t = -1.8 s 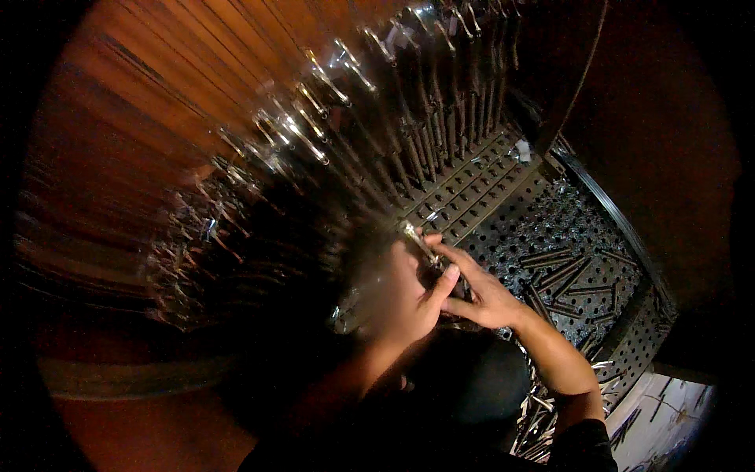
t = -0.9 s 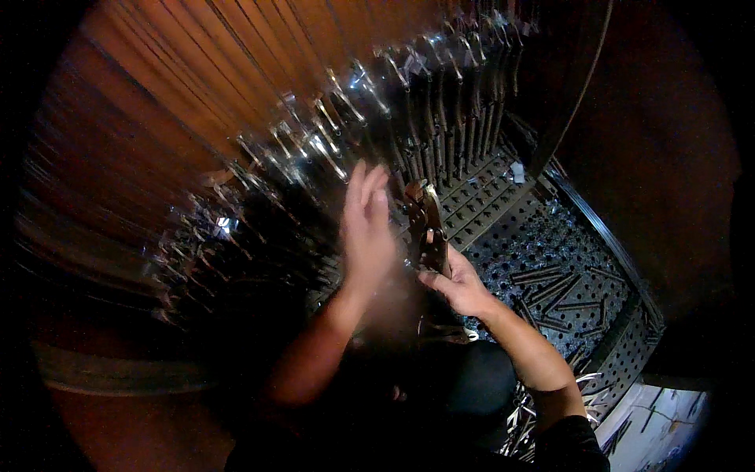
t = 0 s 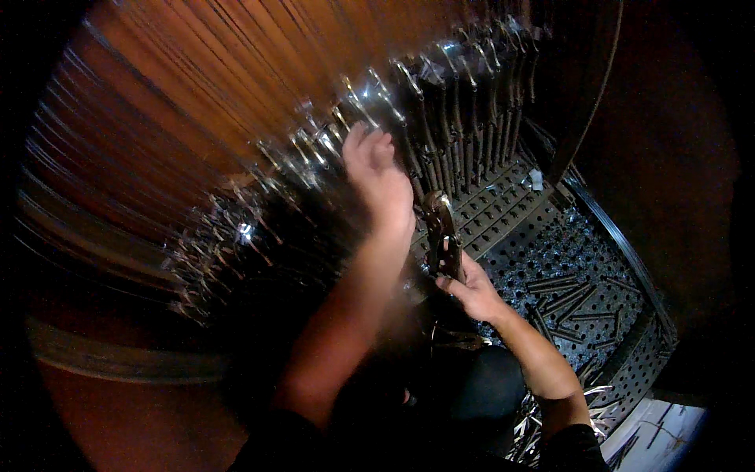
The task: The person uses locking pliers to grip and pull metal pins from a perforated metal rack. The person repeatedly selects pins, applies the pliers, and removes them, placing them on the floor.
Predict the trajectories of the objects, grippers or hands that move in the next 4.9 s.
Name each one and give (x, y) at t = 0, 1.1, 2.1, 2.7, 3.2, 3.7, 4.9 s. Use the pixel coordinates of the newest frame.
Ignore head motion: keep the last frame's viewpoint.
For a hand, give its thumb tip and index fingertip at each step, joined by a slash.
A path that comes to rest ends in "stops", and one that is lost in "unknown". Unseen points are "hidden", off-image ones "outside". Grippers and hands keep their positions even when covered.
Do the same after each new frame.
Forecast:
dark metal locking pliers: (444, 235) (440, 240) (439, 241) (439, 241) (428, 228) (413, 222) (398, 222)
left hand: (381, 142)/(359, 128) (399, 148)/(374, 126) (389, 145)/(375, 128) (383, 136)/(383, 126) (369, 150)/(370, 145) (370, 172)/(368, 166) (362, 178)/(365, 171)
right hand: (439, 283)/(439, 242) (437, 282)/(435, 244) (439, 286)/(436, 244) (438, 285)/(436, 247) (431, 269)/(430, 238) (414, 260)/(412, 236) (400, 256)/(405, 224)

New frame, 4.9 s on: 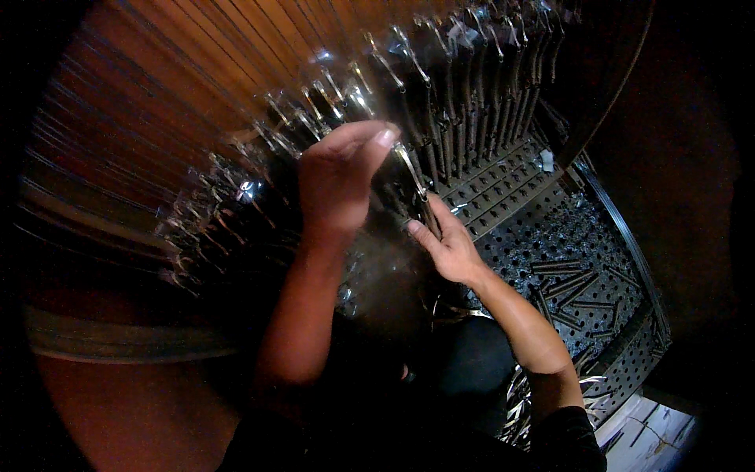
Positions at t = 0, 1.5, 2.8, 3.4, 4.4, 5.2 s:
dark metal locking pliers: (413, 189) (413, 191) (473, 312) hidden hidden hidden
silver locking pliers: hidden hidden hidden (465, 317) (489, 316) (414, 269)
left hand: (385, 135)/(387, 129) (448, 212)/(420, 183) (446, 188)/(433, 176) (419, 208)/(406, 186) (463, 316)/(460, 286) (411, 285)/(447, 299)
right hand: (414, 224)/(419, 191) (413, 226)/(411, 188) (469, 309)/(470, 306) (479, 322)/(480, 309) (487, 296)/(480, 314) (459, 353)/(456, 354)

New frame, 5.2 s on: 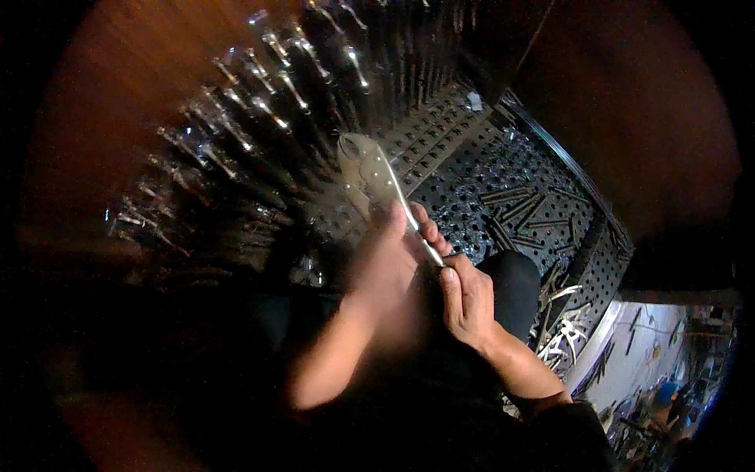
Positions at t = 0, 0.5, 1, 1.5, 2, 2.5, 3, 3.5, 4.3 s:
silver locking pliers: (383, 191) (357, 190) (363, 204) (367, 212) (378, 215) (326, 327) (307, 325) (329, 313) (324, 275)
left hand: (387, 201)/(423, 210) (383, 186)/(400, 222) (404, 219)/(410, 223) (405, 247)/(407, 248) (420, 264)/(406, 261) (375, 344)/(377, 336) (358, 338)/(366, 357) (354, 328)/(373, 323) (344, 299)/(375, 288)
right hand: (448, 265)/(444, 270) (475, 255)/(423, 260) (434, 271)/(437, 272) (424, 284)/(444, 295) (428, 298)/(444, 303) (393, 362)/(399, 358) (375, 373)/(387, 365) (403, 352)/(411, 344) (402, 322)/(405, 345)

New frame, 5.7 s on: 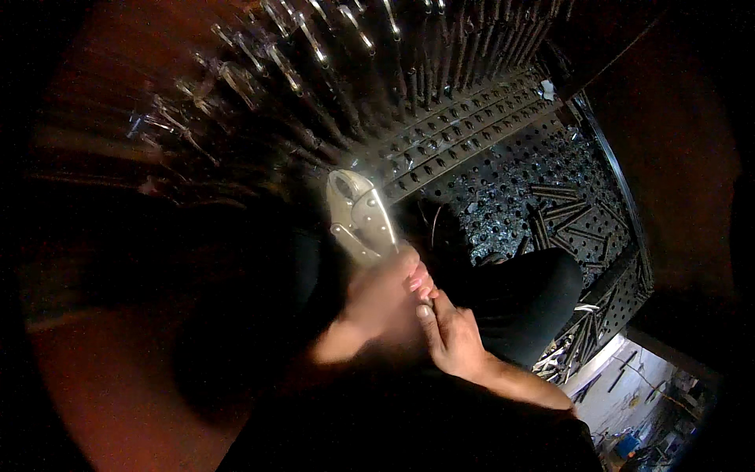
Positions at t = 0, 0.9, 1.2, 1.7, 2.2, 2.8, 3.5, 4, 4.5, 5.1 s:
silver locking pliers: (367, 228) (334, 229) (338, 225) (340, 226) (351, 223) (357, 231) (335, 265) (340, 273) (340, 269) (337, 258)
left hand: (404, 250)/(413, 268) (354, 235)/(376, 233) (366, 239)/(384, 223) (372, 244)/(387, 227) (389, 250)/(405, 225) (392, 241)/(400, 264) (370, 280)/(377, 284) (372, 302)/(378, 291) (390, 310)/(390, 297) (377, 290)/(385, 273)
right hand: (420, 308)/(425, 305) (426, 297)/(427, 294) (431, 295)/(433, 291) (442, 283)/(424, 305) (424, 295)/(420, 300) (419, 307)/(422, 302) (399, 326)/(405, 316) (394, 335)/(414, 329) (393, 348)/(412, 341) (397, 325)/(401, 318)

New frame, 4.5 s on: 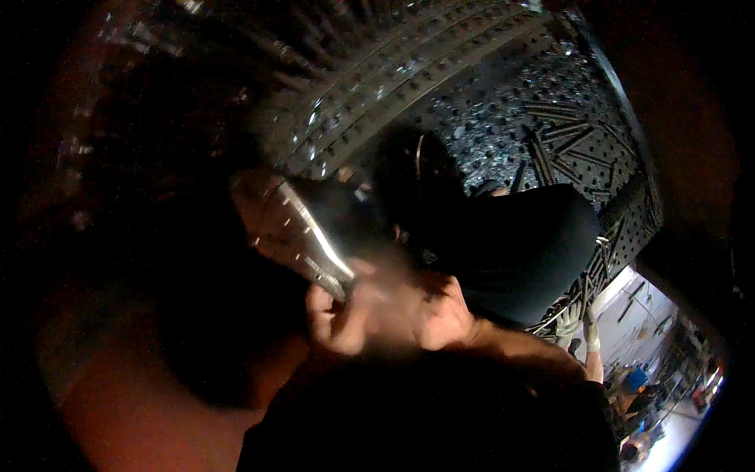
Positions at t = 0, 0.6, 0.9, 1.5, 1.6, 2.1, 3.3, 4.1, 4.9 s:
silver locking pliers: (302, 240) (293, 229) (295, 219) (311, 238) (303, 243) (302, 264) (342, 189) (369, 175) (367, 217)
left hand: (363, 286)/(364, 265) (345, 262)/(352, 239) (339, 255)/(345, 234) (357, 274)/(360, 264) (360, 282)/(364, 270) (373, 303)/(360, 268) (399, 231)/(393, 188) (416, 255)/(404, 212) (435, 305)/(419, 237)
right hand: (380, 318)/(401, 307) (379, 293)/(385, 281) (400, 289)/(382, 281) (396, 303)/(399, 293) (388, 311)/(398, 307) (395, 323)/(409, 314) (406, 277)/(431, 237) (417, 276)/(430, 234) (395, 321)/(395, 282)

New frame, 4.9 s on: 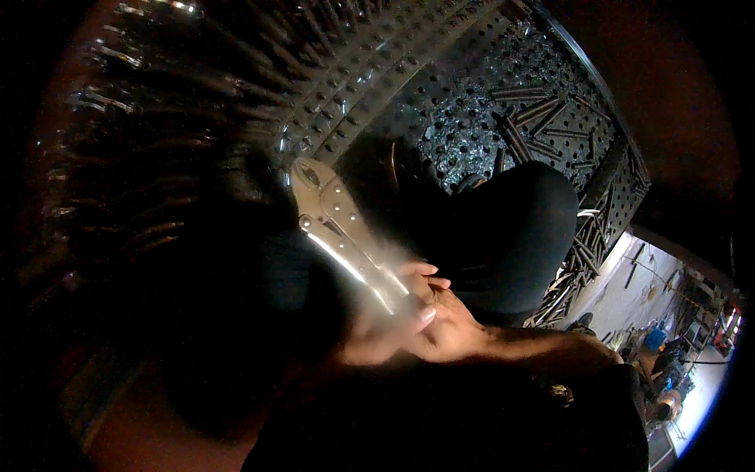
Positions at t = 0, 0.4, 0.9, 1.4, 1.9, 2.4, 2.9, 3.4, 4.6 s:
silver locking pliers: (344, 236) (330, 238) (358, 195) (355, 203) (338, 222) (365, 186) (362, 159) (364, 189) (368, 207)
left hand: (429, 313)/(400, 246) (417, 293)/(397, 245) (392, 266)/(400, 229) (385, 270)/(387, 234) (372, 289)/(370, 249) (395, 264)/(392, 217) (401, 230)/(392, 177) (375, 203)/(399, 183) (433, 300)/(420, 245)
right hand: (391, 335)/(385, 296) (396, 317)/(399, 275) (422, 249)/(383, 280) (417, 237)/(402, 299) (405, 253)/(398, 311) (416, 221)/(398, 277) (447, 225)/(416, 261) (410, 281)/(410, 299) (407, 318)/(421, 230)

